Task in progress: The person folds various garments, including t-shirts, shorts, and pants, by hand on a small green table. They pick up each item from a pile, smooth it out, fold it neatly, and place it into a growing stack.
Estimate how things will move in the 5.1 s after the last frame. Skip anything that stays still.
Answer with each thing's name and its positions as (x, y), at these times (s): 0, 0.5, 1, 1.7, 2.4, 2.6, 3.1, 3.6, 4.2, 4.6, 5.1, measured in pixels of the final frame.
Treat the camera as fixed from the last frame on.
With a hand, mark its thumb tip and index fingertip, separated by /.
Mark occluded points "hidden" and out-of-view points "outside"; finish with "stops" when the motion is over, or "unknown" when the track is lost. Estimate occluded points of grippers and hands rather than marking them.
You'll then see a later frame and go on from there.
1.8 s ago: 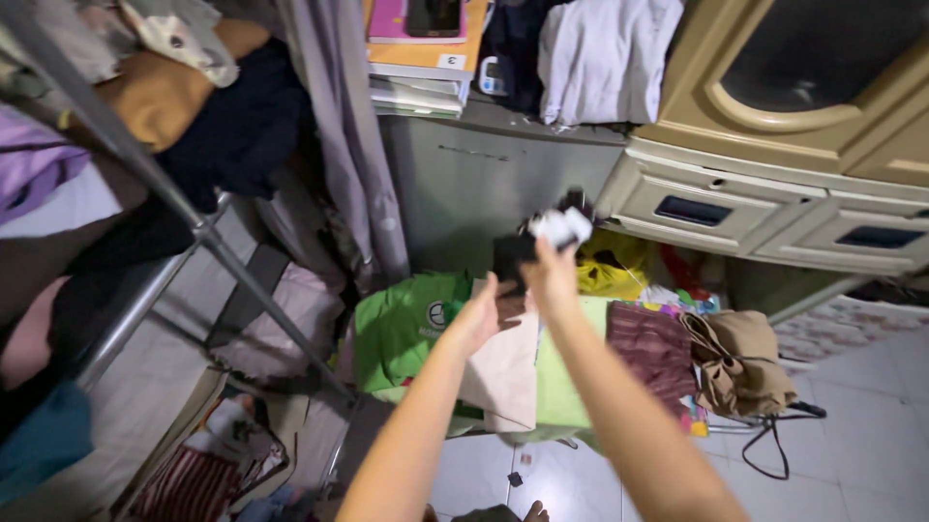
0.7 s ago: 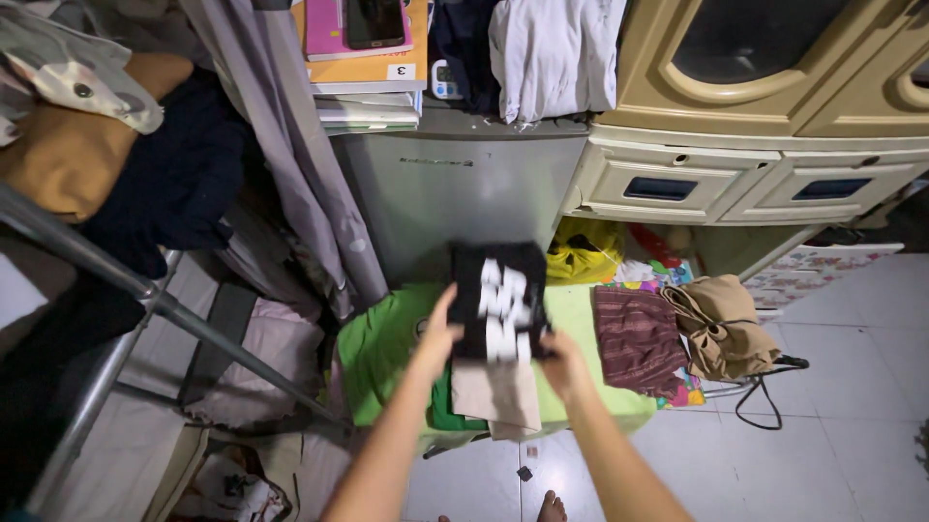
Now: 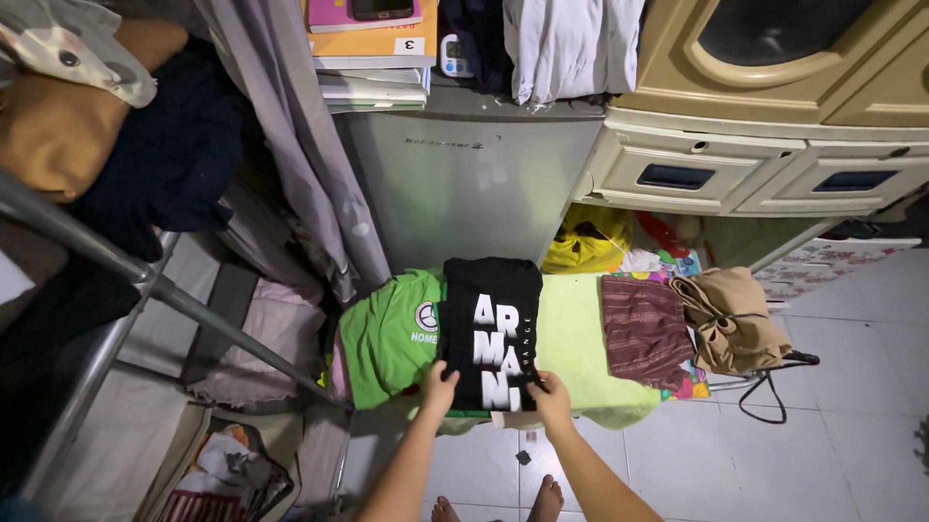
grey shorts with white trim: (370, 123) outside hidden hidden hidden hidden hidden hidden hidden hidden hidden
left hand: (460, 366)/(446, 356) (460, 344)/(447, 338) (469, 364)/(468, 339) (233, 309)/(224, 281) outside outside outside (368, 231)/(360, 199) (614, 283)/(610, 265) (584, 281)/(579, 283) (605, 310)/(606, 301)
right hand: (528, 382)/(530, 372) (527, 339)/(526, 344) (500, 350)/(515, 316) (301, 315)/(279, 246) outside outside (151, 248)/(125, 229) (526, 251)/(542, 232) (610, 262)/(582, 280) (641, 280)/(621, 245) (670, 321)/(660, 292)

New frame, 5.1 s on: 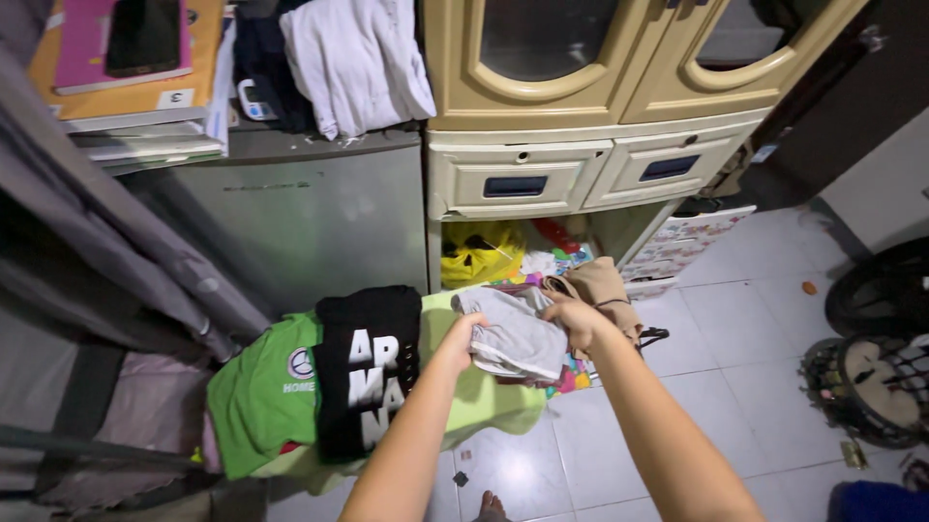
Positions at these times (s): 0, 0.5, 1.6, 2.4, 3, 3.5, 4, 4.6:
purple printed t-shirt: outside outside outside outside hidden outside (220, 307) (350, 295)
left hand: (487, 319)/(490, 310) (514, 362)/(492, 334) (404, 321)/(387, 292) outside unknown
right hand: (540, 319)/(532, 291) (548, 357)/(542, 333) (430, 306)/(428, 263) outside outside outside (215, 248)/(213, 235) (428, 222)/(402, 239)

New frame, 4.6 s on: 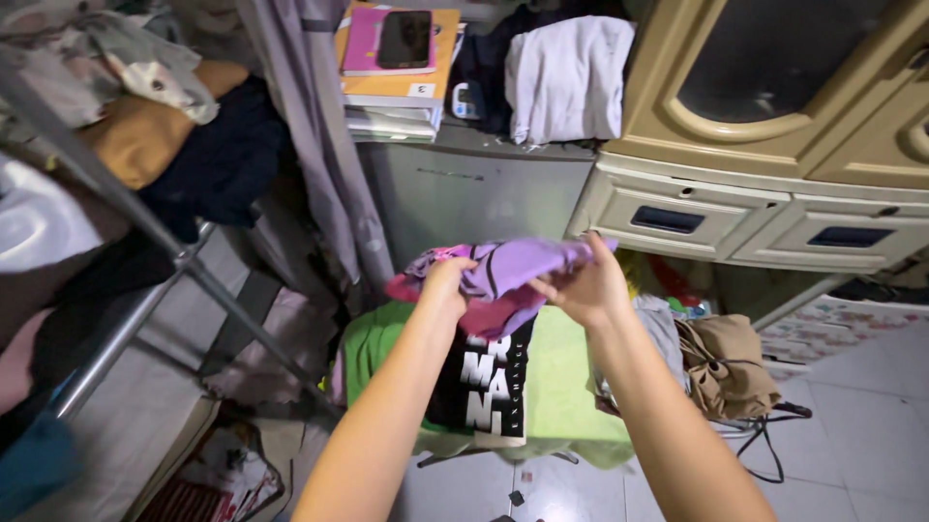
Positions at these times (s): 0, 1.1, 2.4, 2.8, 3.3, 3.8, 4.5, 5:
purple printed t-shirt: (501, 278) (492, 355) (484, 353) (455, 382) stops
plain black garment: outside outside outside outside outside outside (261, 309) (433, 304)
left hand: (476, 260)/(477, 256) (461, 365)/(456, 337) (424, 383)/(426, 359) (70, 323)/(56, 288) outside outside (103, 261)/(136, 254) (376, 328)/(355, 247)
right hand: (589, 232)/(558, 242) (534, 381)/(535, 343) (469, 380)/(469, 338) (290, 321)/(256, 259) (100, 378)/(28, 314) (146, 362)/(85, 292) (343, 244)/(333, 225) (383, 264)/(375, 261)

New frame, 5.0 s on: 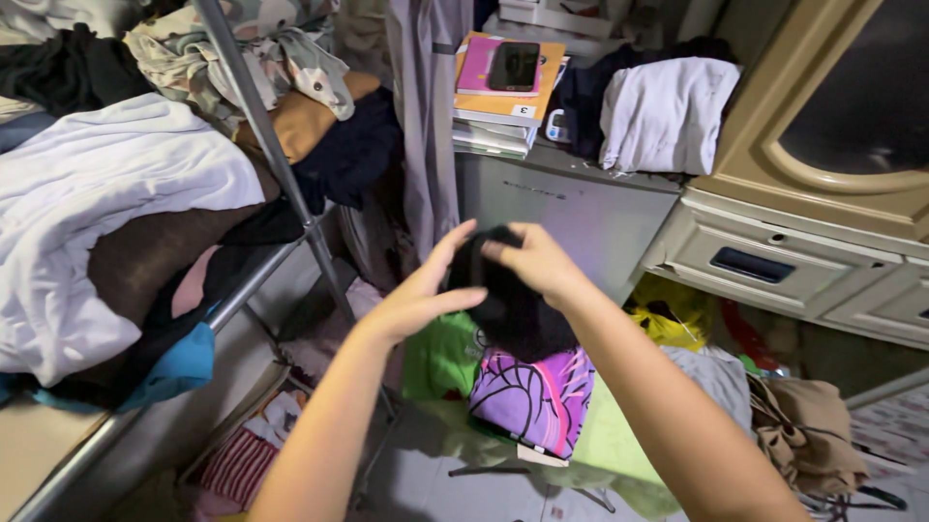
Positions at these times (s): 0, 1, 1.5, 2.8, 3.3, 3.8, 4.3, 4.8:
plain black garment: (515, 297) (460, 296) (442, 314) (418, 305) (445, 296) (453, 324) (452, 342) (452, 346)
left hand: (479, 299)/(471, 227) (464, 291)/(440, 242) (359, 260)/(362, 237) (381, 267)/(389, 254) (392, 253)/(390, 242) (403, 346)/(405, 338) (434, 400)/(436, 357) (440, 391)/(448, 355)
right hand: (487, 249)/(479, 246) (465, 267)/(448, 262) (518, 223)/(503, 228) (471, 282)/(474, 257) (482, 255)/(479, 241) (485, 376)/(473, 356) (472, 405)/(469, 384) (473, 425)/(475, 420)

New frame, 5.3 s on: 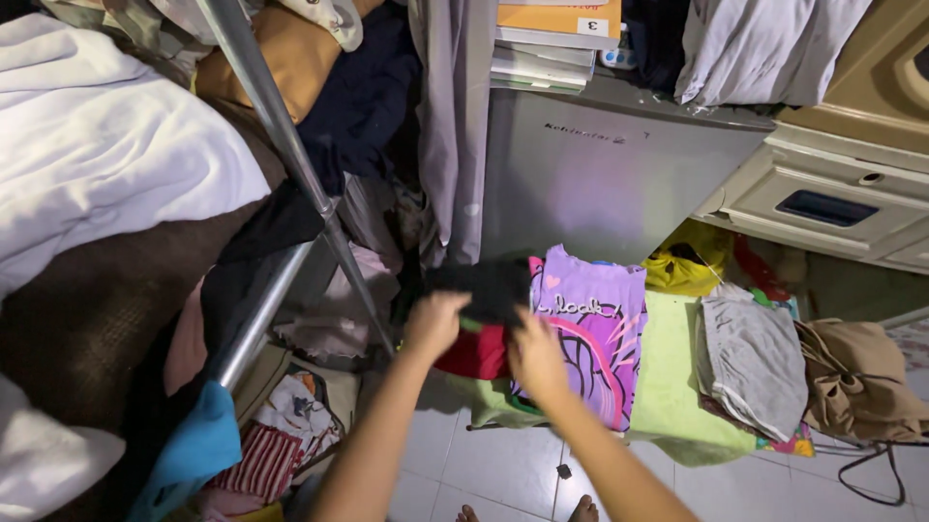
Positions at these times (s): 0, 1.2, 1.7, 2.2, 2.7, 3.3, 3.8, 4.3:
plain black garment: (476, 290) (468, 337) stops
white garment: (102, 152) (102, 152) (102, 152) (102, 152) outside (372, 328) (486, 291) (505, 313)
left hand: (450, 312)/(465, 301) (492, 413)/(504, 381) (433, 297)/(435, 269) (35, 318)/outside (46, 317)/outside (348, 258)/(339, 212) (453, 262)/(441, 233) (448, 265)/(455, 248)
right hand: (515, 350)/(514, 339) (520, 387)/(521, 353) (445, 317)/(444, 267) (196, 259)/(148, 197) (185, 167)/(137, 140) (524, 321)/(503, 169) (571, 257)/(553, 245) (542, 296)/(533, 274)

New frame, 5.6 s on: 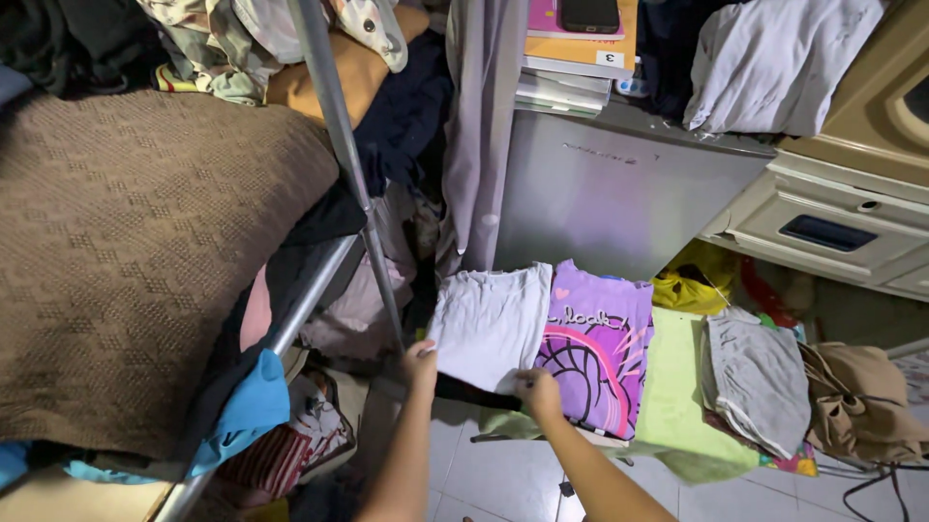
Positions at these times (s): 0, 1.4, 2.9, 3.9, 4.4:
brown knitted garment: (145, 261) (145, 261) (168, 251) (513, 254) (684, 300)
left hand: (434, 348)/(435, 336) (337, 259)/(331, 214) (134, 376)/(109, 305) (572, 426)/(523, 324) (616, 298)/(578, 284)
right hand: (518, 381)/(518, 372) (382, 258)/(374, 187) (301, 271)/(225, 254) (578, 261)/(545, 195) (757, 300)/(726, 244)

